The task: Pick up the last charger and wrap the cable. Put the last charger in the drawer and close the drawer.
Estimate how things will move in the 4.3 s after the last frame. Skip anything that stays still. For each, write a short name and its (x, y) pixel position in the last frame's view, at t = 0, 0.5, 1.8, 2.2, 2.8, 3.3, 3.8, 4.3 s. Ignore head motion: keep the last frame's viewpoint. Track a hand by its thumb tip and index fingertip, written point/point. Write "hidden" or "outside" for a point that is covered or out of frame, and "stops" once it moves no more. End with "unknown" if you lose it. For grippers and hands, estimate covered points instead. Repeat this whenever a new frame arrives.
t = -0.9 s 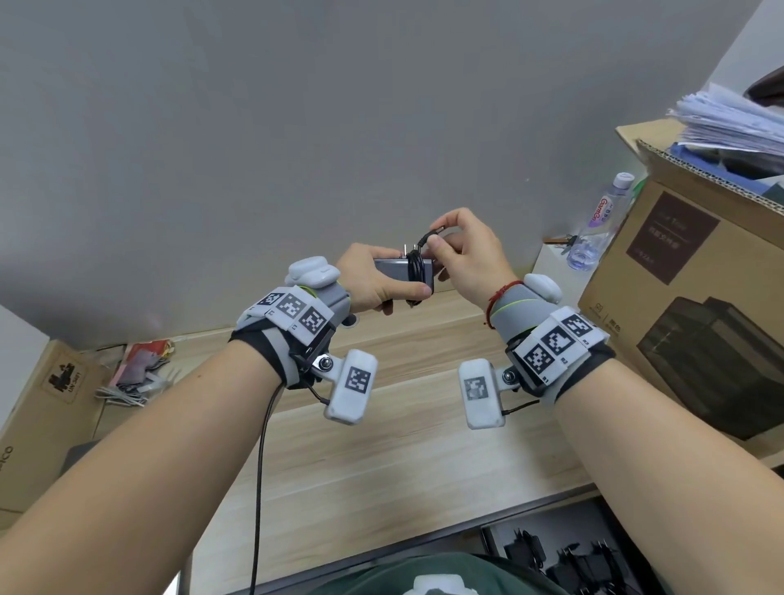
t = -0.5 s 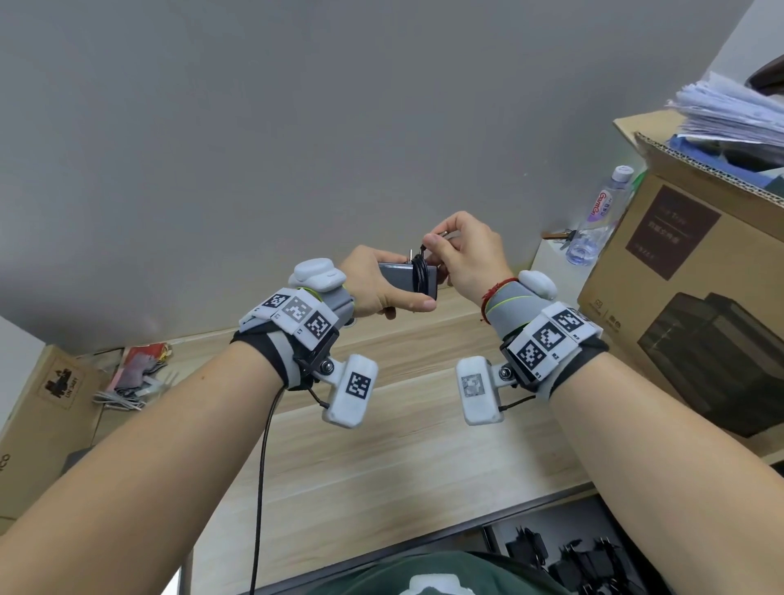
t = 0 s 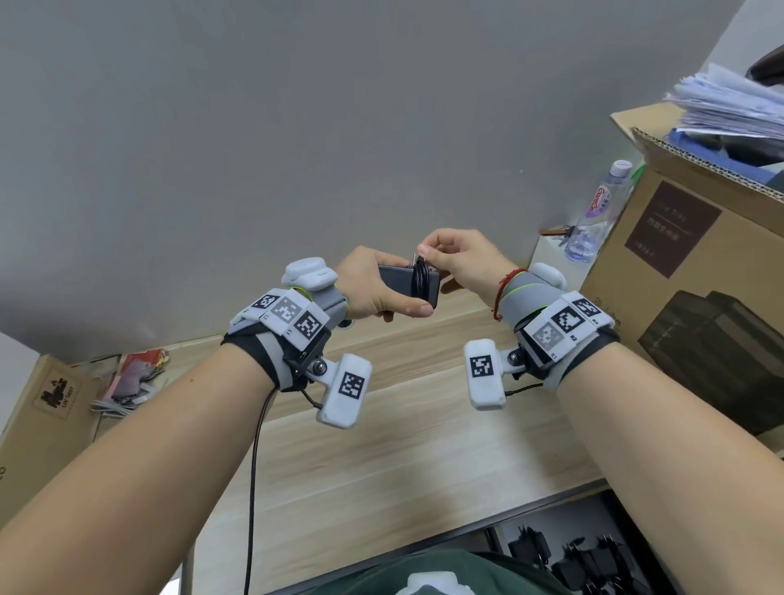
black charger with cable: (410, 283) (445, 279) (615, 547) (586, 548) (561, 530) (567, 530) (567, 530) hidden
wood-front desk drawer: (573, 552) (573, 552) (573, 552) (573, 552) (573, 552) (573, 552) (639, 565) (624, 529)
left hand: (438, 305)/(423, 289) (450, 301)/(441, 276) (606, 567)/(592, 531) (572, 592)/(558, 570) (554, 591)/(544, 577) outside/(553, 584) outside outside
right hand: (417, 246)/(419, 259) (453, 257)/(440, 270) (616, 561)/(621, 549) (578, 552)/(592, 545) (565, 531)/(580, 524) (599, 570)/(614, 556) outside (604, 589)/(642, 583)

